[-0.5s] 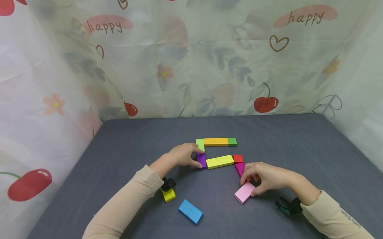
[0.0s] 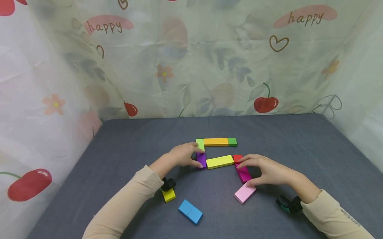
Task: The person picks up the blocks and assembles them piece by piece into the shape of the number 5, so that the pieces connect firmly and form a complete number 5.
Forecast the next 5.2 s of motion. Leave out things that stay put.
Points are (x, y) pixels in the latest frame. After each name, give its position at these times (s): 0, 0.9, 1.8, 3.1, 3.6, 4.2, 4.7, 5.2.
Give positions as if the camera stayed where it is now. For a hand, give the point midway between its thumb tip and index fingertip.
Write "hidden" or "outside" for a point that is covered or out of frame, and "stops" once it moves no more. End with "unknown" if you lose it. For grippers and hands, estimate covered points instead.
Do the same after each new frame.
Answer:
blue rectangular block: (190, 212) (190, 212) (191, 211) (220, 202) (224, 203) (227, 203) stops
left hand: (204, 158) (198, 198) (190, 208) (218, 200) (222, 200) (224, 202) stops

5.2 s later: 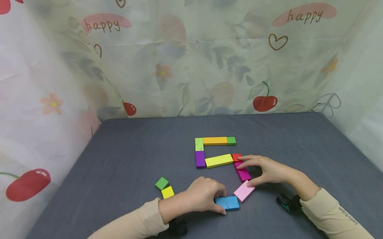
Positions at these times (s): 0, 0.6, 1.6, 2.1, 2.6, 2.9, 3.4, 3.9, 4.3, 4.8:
small yellow square block: (168, 193) (168, 193) (168, 193) (169, 193) (174, 191) (178, 192) (188, 195) (196, 199) (202, 202) (206, 203)
left hand: (224, 203) (224, 200) (179, 189) (174, 192) (178, 191) (181, 190) (191, 194) (199, 198) (205, 201) (210, 202)

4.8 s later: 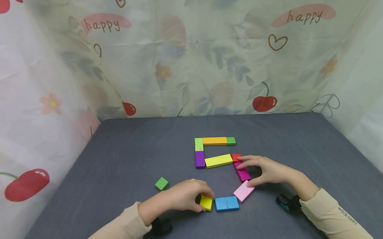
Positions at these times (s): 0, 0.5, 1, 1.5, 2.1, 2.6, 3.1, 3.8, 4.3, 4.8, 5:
small green square block: (162, 184) (162, 184) (162, 184) (162, 184) (162, 184) (162, 184) (162, 184) (162, 184) (164, 183) (173, 186) (178, 187)
left hand: (210, 202) (212, 202) (212, 201) (213, 202) (212, 201) (202, 190) (177, 180) (165, 182) (165, 182) (175, 185) (179, 187)

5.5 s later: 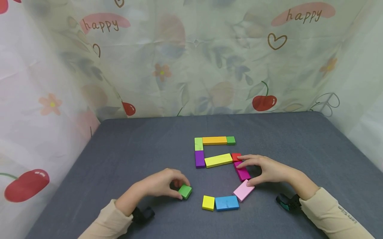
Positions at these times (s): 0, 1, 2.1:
small green square block: (185, 191) (193, 193) (198, 197)
left hand: (187, 190) (195, 193) (198, 197)

